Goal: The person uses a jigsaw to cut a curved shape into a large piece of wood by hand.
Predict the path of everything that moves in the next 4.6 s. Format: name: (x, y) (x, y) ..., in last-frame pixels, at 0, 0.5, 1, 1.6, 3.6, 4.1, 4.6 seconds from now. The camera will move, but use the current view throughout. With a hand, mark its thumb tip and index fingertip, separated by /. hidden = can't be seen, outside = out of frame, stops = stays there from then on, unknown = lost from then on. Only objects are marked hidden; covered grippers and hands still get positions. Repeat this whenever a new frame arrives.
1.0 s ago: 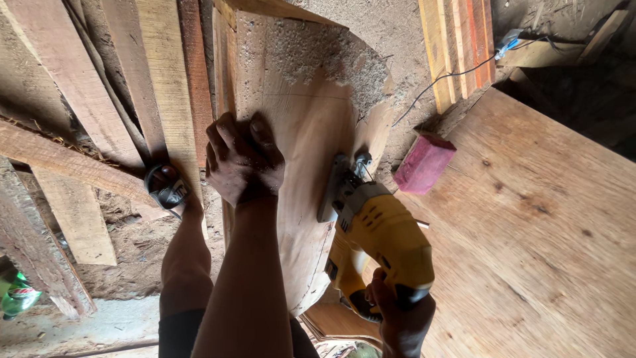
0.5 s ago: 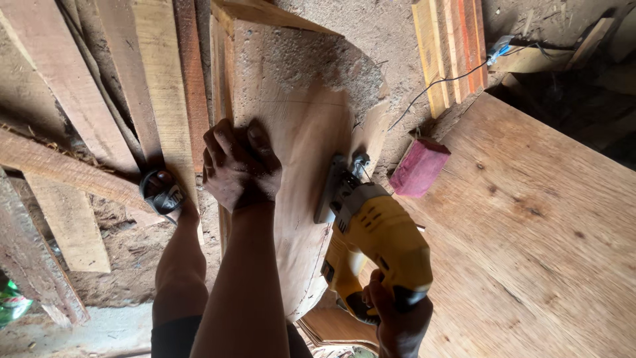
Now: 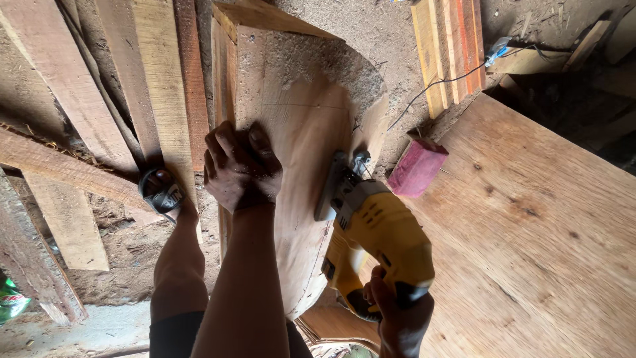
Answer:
yellow and black jigsaw: (374, 237) (378, 234) (380, 229) (384, 226) (358, 244) (360, 210) (360, 210)
large curved wooden workpiece: (295, 154) (298, 153) (295, 153) (296, 152) hidden hidden (275, 207)
right hand: (374, 283)/(381, 268) (378, 278)/(385, 265) (381, 273)/(387, 261) (387, 269)/(398, 252) (422, 261)/(432, 247) (459, 265)/(470, 245) (479, 289)/(498, 264)

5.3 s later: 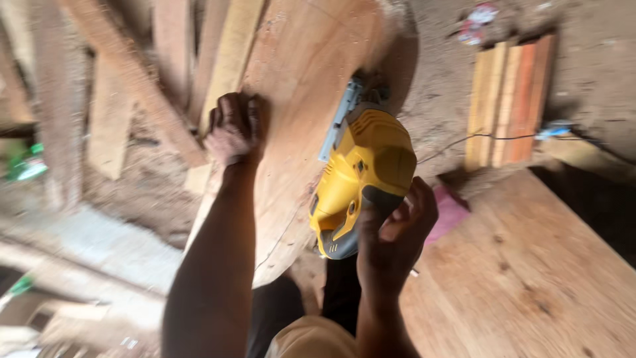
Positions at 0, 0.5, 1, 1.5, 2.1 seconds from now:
yellow and black jigsaw: (363, 174) (358, 177) (361, 179) (378, 190) (420, 201)
large curved wooden workpiece: (293, 129) (296, 113) (290, 115) (297, 130) (315, 169)
left hand: (252, 102)/(237, 100) (247, 100)/(242, 100) (244, 100)/(235, 96) (236, 76)/(245, 82) (294, 114)/(293, 122)
right hand: (378, 216)/(419, 180) (334, 215)/(396, 173) (333, 222)/(379, 189) (361, 234)/(390, 199) (412, 238)/(421, 227)

